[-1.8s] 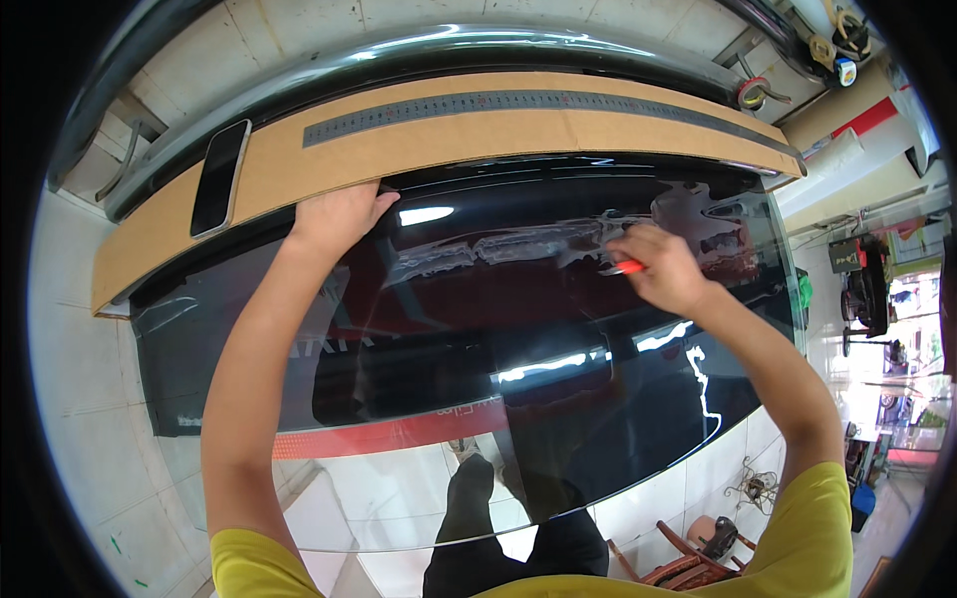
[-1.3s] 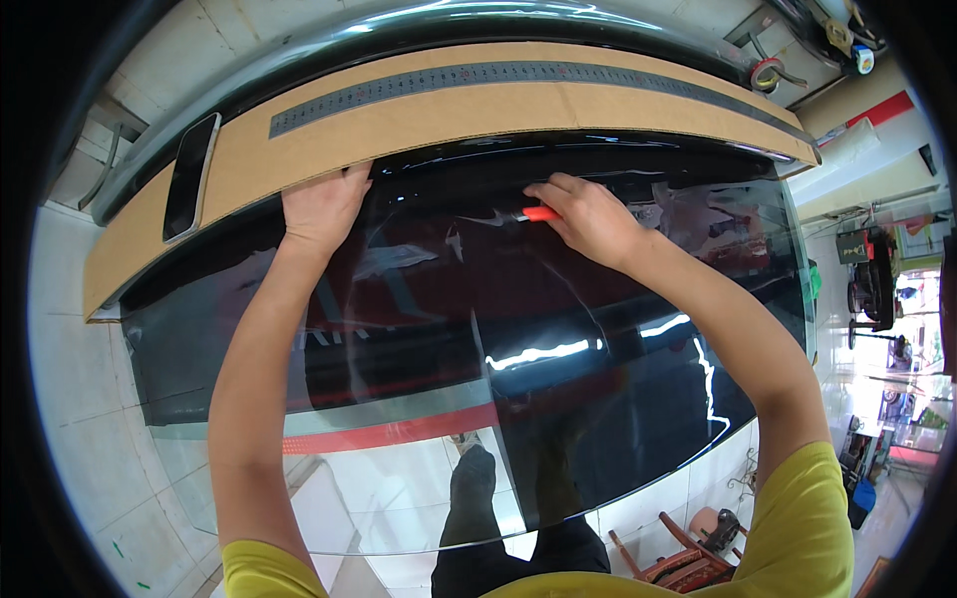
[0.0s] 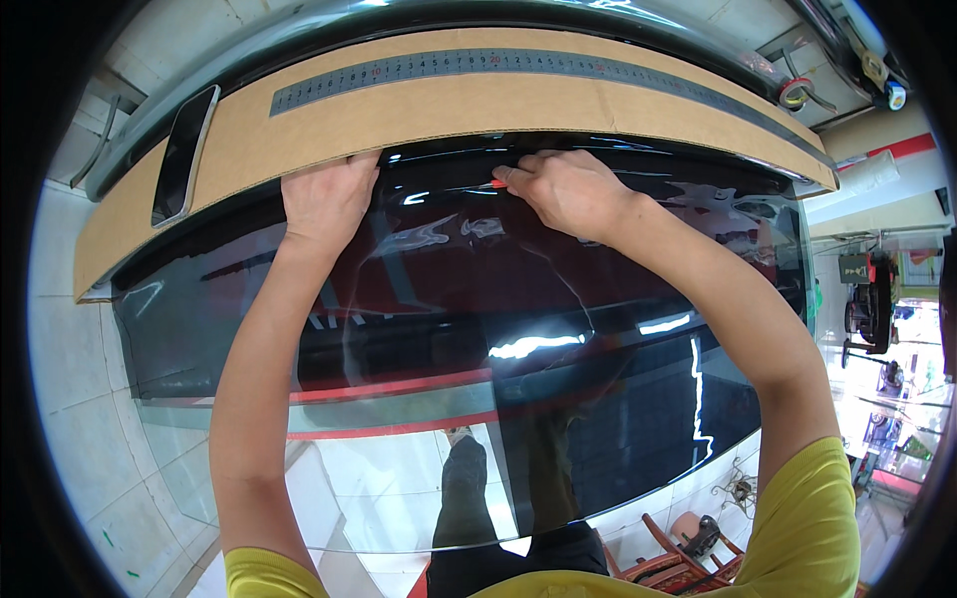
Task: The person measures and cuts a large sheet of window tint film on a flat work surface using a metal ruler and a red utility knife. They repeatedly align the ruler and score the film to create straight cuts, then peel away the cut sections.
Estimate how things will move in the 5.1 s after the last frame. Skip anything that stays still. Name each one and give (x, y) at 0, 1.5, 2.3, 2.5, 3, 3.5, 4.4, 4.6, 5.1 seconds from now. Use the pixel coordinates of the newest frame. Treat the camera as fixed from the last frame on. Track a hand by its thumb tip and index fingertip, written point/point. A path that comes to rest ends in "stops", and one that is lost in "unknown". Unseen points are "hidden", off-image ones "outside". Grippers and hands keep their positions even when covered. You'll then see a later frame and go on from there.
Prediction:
red utility knife: (496, 184) (716, 181) (777, 192) (775, 191) (777, 190) (779, 190) (742, 222) (537, 211) (488, 184)
left hand: (365, 166)/(374, 121) (515, 357)/(526, 282) unknown
right hand: (525, 190)/(504, 175) (740, 194)/(723, 174) (794, 202)/(779, 185) (794, 201)/(779, 184) (796, 199)/(780, 185) (796, 198)/(790, 194) (772, 238)/(757, 214) (585, 209)/(554, 185) (525, 182)/(515, 167)

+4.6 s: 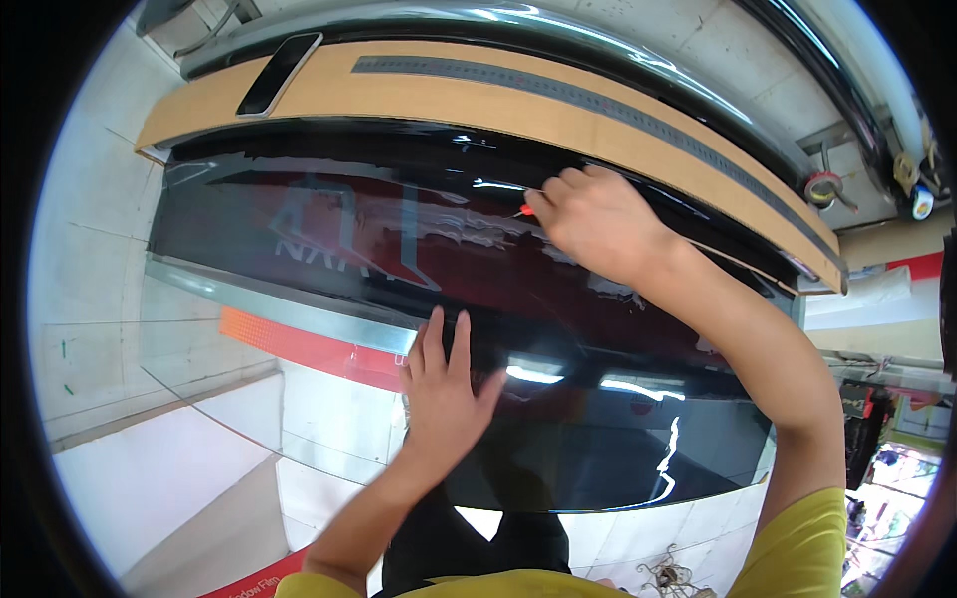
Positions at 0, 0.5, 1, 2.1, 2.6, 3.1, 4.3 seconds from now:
red utility knife: (526, 211) (500, 183) (501, 181) (501, 178) (509, 183) (612, 428) (577, 453)
smaller piece of dark tint film: (591, 366) (591, 366) (591, 366) (591, 366) (591, 366) (591, 366) (614, 365)
left hand: (493, 374)/(463, 316) (474, 419)/(443, 369) (472, 426)/(448, 375) (480, 430)/(452, 376) (490, 442)/(470, 395) (489, 353)/(490, 309) (559, 358)/(568, 345)
right hand: (565, 220)/(547, 195) (529, 189)/(526, 175) (523, 184)/(515, 167) (521, 180)/(514, 165) (534, 191)/(526, 174) (620, 429)/(633, 398) (592, 461)/(614, 432)

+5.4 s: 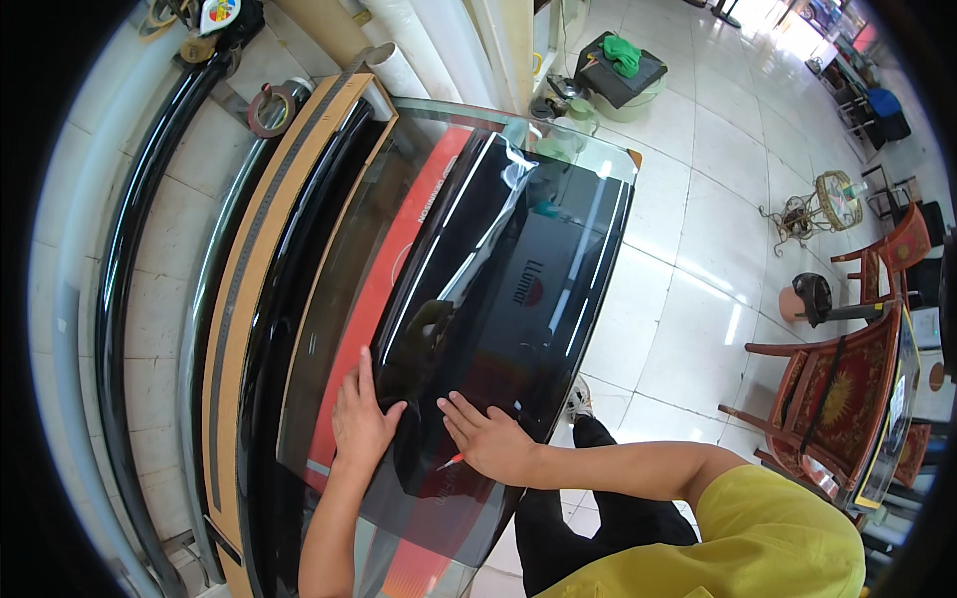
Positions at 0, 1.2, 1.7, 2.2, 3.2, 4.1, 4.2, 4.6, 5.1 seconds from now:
red utility knife: (455, 459) (452, 460) (450, 460) (449, 460) (466, 457) (466, 455) (467, 454) (479, 453) (522, 424)
left hand: (400, 410)/(358, 349) (409, 400)/(389, 351) (378, 361)/(348, 304) (410, 392)/(389, 330) (375, 378)/(351, 316) (395, 398)/(381, 332) (389, 394)/(376, 327) (442, 412)/(443, 370) (435, 418)/(424, 357)
right hand: (475, 443)/(453, 417) (471, 442)/(449, 418) (468, 442)/(449, 418) (466, 442)/(448, 418) (485, 438)/(466, 412) (485, 437)/(466, 411) (486, 437)/(466, 411) (499, 434)/(479, 406) (539, 406)/(519, 376)

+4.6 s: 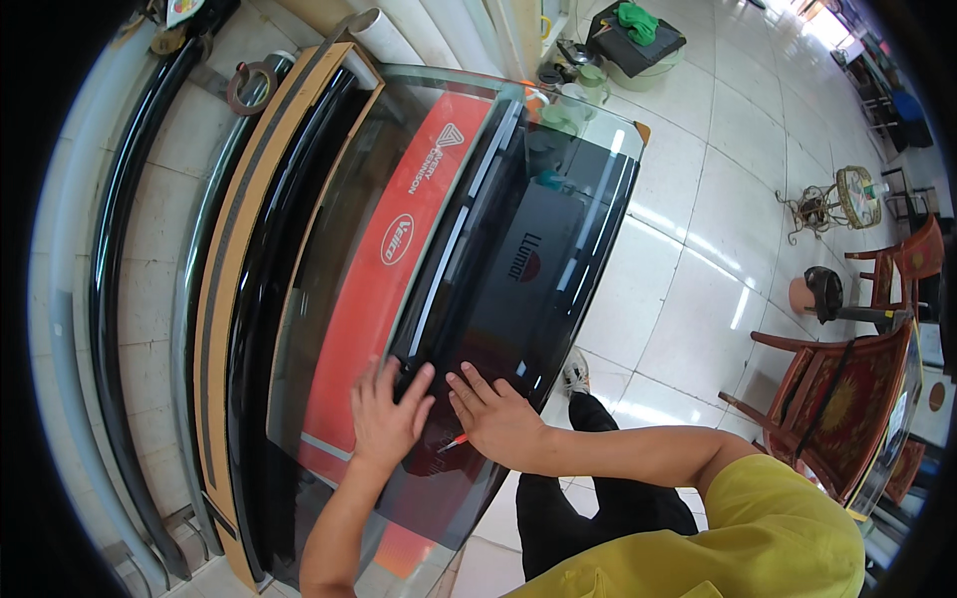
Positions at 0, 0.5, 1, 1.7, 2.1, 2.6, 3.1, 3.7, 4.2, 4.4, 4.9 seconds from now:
red utility knife: (458, 441) (502, 415) (457, 341) (499, 341) (514, 337) (485, 309) (513, 341) (543, 340) (493, 321) (539, 330) (577, 369)
smaller piece of dark tint film: (486, 299) (478, 287) (433, 262) (425, 251) (424, 261) (449, 246) (462, 229) (444, 258) (501, 227) (479, 219) (549, 215)
left hand: (422, 397)/(420, 357) (416, 402)/(403, 341) (359, 346)/(344, 284) (366, 346)/(348, 280) (354, 324)/(334, 283) (388, 347)/(357, 285) (401, 358)/(387, 323) (342, 311)/(309, 255) (415, 369)/(383, 319) (369, 321)/(338, 272) (482, 406)/(439, 356)
right hand: (479, 423)/(460, 393) (521, 397)/(502, 365) (478, 322)/(459, 291) (511, 319)/(487, 289) (527, 317)/(509, 284) (508, 289)/(482, 258) (530, 320)/(506, 288) (560, 319)/(529, 289) (515, 304)/(493, 273) (556, 310)/(528, 275) (563, 369)/(556, 331)

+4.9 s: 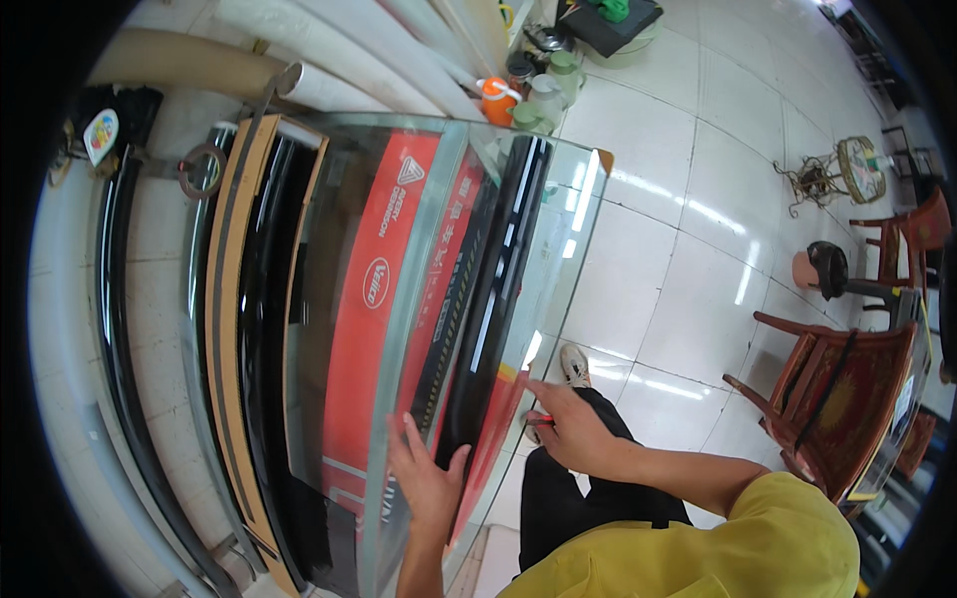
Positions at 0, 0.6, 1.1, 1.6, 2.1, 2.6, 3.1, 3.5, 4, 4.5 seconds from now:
red utility knife: (543, 420) (527, 461) (705, 558) (733, 591) (741, 587) (785, 532) (742, 505) (562, 536) (365, 457) (369, 457)
smaller piece of dark tint film: (487, 306) (586, 426) (815, 538) (862, 499) (851, 438) (861, 491) (848, 484) hidden hidden hidden
large dark tint film sheet on a roll: (307, 516) (307, 516) (307, 516) (307, 516) (307, 516) (307, 516) (307, 516) (307, 516) (338, 525) (340, 528)
left hand: (463, 450)/(418, 416) (518, 493)/(504, 431) (749, 555)/(794, 503) (858, 483)/(873, 446) (829, 427)/(834, 398) (801, 496)/(812, 478) (562, 570)/(550, 562) outside/(428, 592) (364, 586)/(374, 573) (355, 575)/(360, 577)
right hand: (529, 421)/(523, 385) (515, 465)/(510, 450) (704, 558)/(705, 545) (733, 588)/(735, 581) (739, 585)/(738, 580) (777, 538)/(781, 528) (737, 512)/(737, 506) (551, 542)/(554, 535) (353, 452)/(356, 454) (357, 449)/(363, 458)

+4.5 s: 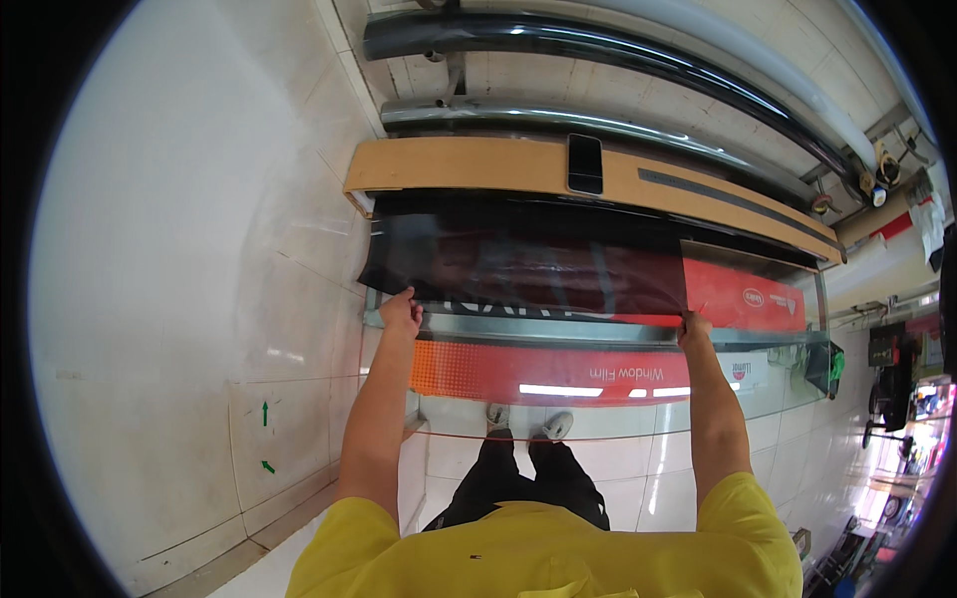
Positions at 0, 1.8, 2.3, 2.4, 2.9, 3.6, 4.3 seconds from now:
red utility knife: (683, 317) (674, 465) (669, 477) (669, 476) (667, 477) (674, 487) (665, 490)
large dark tint film sheet on a roll: (531, 269) (568, 359) (564, 368) (560, 370) (557, 363) (585, 332) (594, 326)
left hand: (410, 286)/(410, 294) (388, 442)/(385, 455) (391, 457)/(390, 470) (391, 457)/(390, 470) (394, 459)/(398, 470) (517, 237)/(533, 198) (510, 192)/(516, 168)
right hand: (683, 304)/(686, 313) (662, 455)/(656, 460) (657, 468)/(652, 474) (656, 468)/(652, 474) (653, 468)/(650, 473) (663, 478)/(661, 475) (653, 474)/(651, 469)

